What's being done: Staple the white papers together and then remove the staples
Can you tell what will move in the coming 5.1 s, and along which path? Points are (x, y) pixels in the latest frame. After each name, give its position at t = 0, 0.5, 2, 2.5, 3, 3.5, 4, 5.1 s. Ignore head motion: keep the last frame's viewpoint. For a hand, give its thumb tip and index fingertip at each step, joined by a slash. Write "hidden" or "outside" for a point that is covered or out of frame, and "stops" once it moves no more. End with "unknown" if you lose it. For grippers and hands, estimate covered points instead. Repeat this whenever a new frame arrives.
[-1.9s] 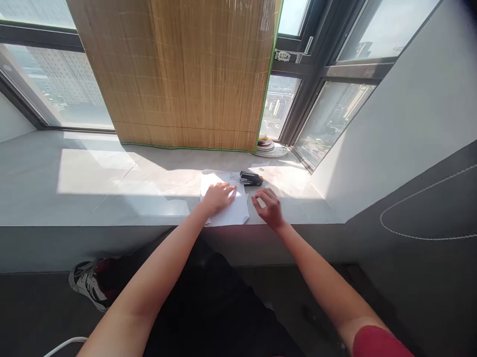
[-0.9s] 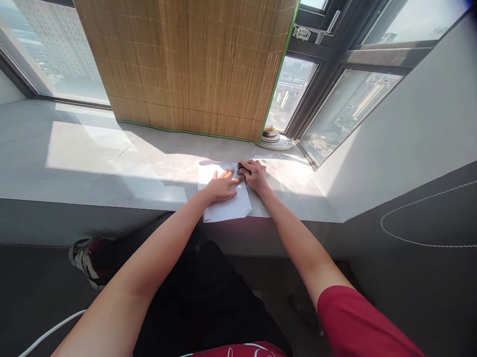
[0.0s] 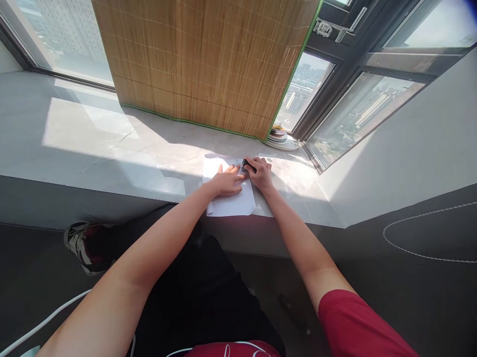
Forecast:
black stapler with orange button: (249, 167) (249, 166) (234, 165) (232, 171) (232, 169) (272, 177) (269, 173) (269, 173)
stack of white papers: (229, 188) (229, 187) (227, 187) (227, 187) (226, 187) (264, 190) (265, 188) (250, 187)
left hand: (240, 187)/(246, 180) (240, 187)/(246, 180) (209, 155)/(214, 159) (195, 158)/(199, 162) (194, 158)/(198, 163) (195, 159)/(195, 162) (194, 159)/(196, 164) (187, 155)/(189, 159)
right hand: (247, 164)/(243, 160) (247, 164)/(243, 161) (234, 169)/(237, 162) (260, 169)/(261, 177) (228, 174)/(231, 165) (267, 184)/(270, 177) (295, 185)/(296, 190) (254, 164)/(249, 159)

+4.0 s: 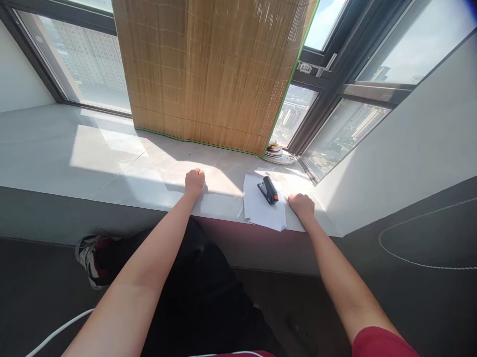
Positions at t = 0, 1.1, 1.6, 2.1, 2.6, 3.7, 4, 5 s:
black stapler with orange button: (268, 190) (268, 190) (201, 176) (199, 178) (199, 178) (208, 179) (230, 180) (239, 184)
stack of white papers: (265, 201) (250, 200) (192, 193) (193, 190) (193, 190) (203, 194) (230, 198) (233, 195)
left hand: (200, 175)/(201, 179) (193, 172)/(195, 176) (194, 171)/(198, 180) (230, 205)/(225, 207) (234, 205)/(230, 210) (199, 173)/(203, 178) (217, 187)/(219, 188) (225, 190)/(221, 182)
right hand: (293, 198)/(294, 203) (253, 179)/(248, 175) (202, 169)/(200, 164) (257, 177)/(254, 180) (263, 184)/(260, 186) (204, 184)/(204, 180) (230, 186)/(231, 184) (240, 185)/(240, 179)

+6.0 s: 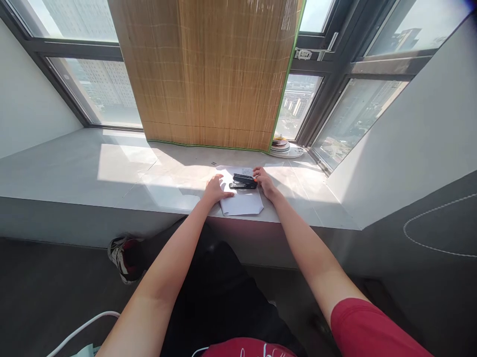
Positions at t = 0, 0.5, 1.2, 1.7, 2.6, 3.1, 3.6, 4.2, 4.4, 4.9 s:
black stapler with orange button: (244, 181) (244, 182) (251, 171) (237, 182) (241, 181) stops
left hand: (233, 195)/(225, 178) (234, 195)/(224, 179) (217, 172)/(228, 174) (216, 174)/(224, 175) (227, 171)/(222, 169) (239, 181)/(235, 175) (214, 168)/(211, 177) (211, 168)/(208, 178) (204, 166)/(204, 177) (210, 169)/(213, 163)
right hand: (257, 182)/(254, 173) (253, 178)/(250, 175) (251, 174)/(252, 170) (239, 189)/(230, 189) (239, 182)/(242, 174) (238, 186)/(236, 185) (264, 164)/(262, 166) (274, 169)/(272, 165) (266, 177)/(266, 182) (264, 180)/(263, 185)

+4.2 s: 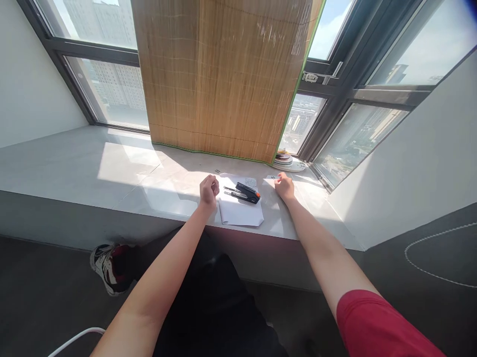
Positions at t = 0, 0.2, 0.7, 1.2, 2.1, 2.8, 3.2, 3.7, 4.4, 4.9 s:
black stapler with orange button: (246, 193) (246, 193) (246, 193) (246, 193) (246, 193) (243, 191) (243, 191) (243, 190) (243, 190) (257, 195)
stack of white papers: (240, 201) (240, 201) (240, 201) (240, 201) (240, 201) (240, 201) (240, 201) (240, 201) (240, 201) (256, 204)
left hand: (217, 175)/(214, 185) (211, 173)/(209, 184) (215, 176)/(218, 170) (210, 181)/(215, 183) (228, 187)/(232, 187) (229, 189)/(233, 190) (230, 189)/(233, 189) (228, 190)/(229, 185) (232, 190)/(233, 183) (221, 186)/(223, 184)
right hand: (277, 180)/(276, 176) (270, 188)/(269, 193) (268, 191)/(266, 196) (268, 191)/(266, 195) (263, 181)/(260, 189) (242, 194)/(242, 188) (243, 194)/(243, 188) (242, 193)/(243, 188) (241, 192)/(242, 187) (257, 200)/(258, 192)

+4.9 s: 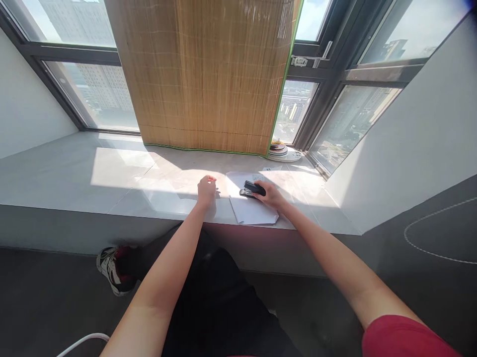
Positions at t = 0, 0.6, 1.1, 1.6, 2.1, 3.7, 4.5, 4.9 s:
black stapler with orange button: (253, 189) (273, 192) (273, 192) (273, 192) (235, 192) (214, 192) (243, 192) (245, 193)
stack of white papers: (251, 198) (269, 201) (269, 201) (269, 200) (232, 200) hidden (242, 201) (242, 201)
left hand: (215, 183)/(216, 181) (213, 182)/(215, 182) (211, 182)/(214, 183) (212, 182)/(215, 182) (196, 176)/(201, 177) (182, 177)/(187, 179) (198, 178)/(203, 181) (201, 179)/(204, 181)
right hand: (251, 194)/(252, 186) (300, 188)/(302, 192) (295, 183)/(295, 190) (264, 176)/(263, 173) (229, 175)/(230, 170) unknown

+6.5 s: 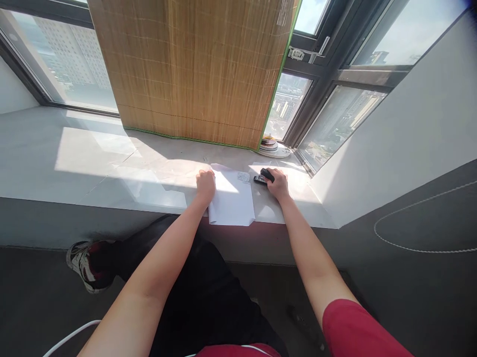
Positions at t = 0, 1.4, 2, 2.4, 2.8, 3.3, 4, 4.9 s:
black stapler with orange button: (265, 178) (258, 179) (259, 179) (255, 179) (253, 180) stops
left hand: (210, 179)/(215, 177) (213, 174)/(216, 168) (218, 178)/(221, 173) (247, 198)/(250, 189) (250, 200)/(253, 188) stops
right hand: (265, 178)/(262, 171) (258, 180)/(254, 173) (257, 181)/(253, 172) (254, 177)/(248, 170) (252, 177)/(245, 170) (252, 178)/(245, 171) stops

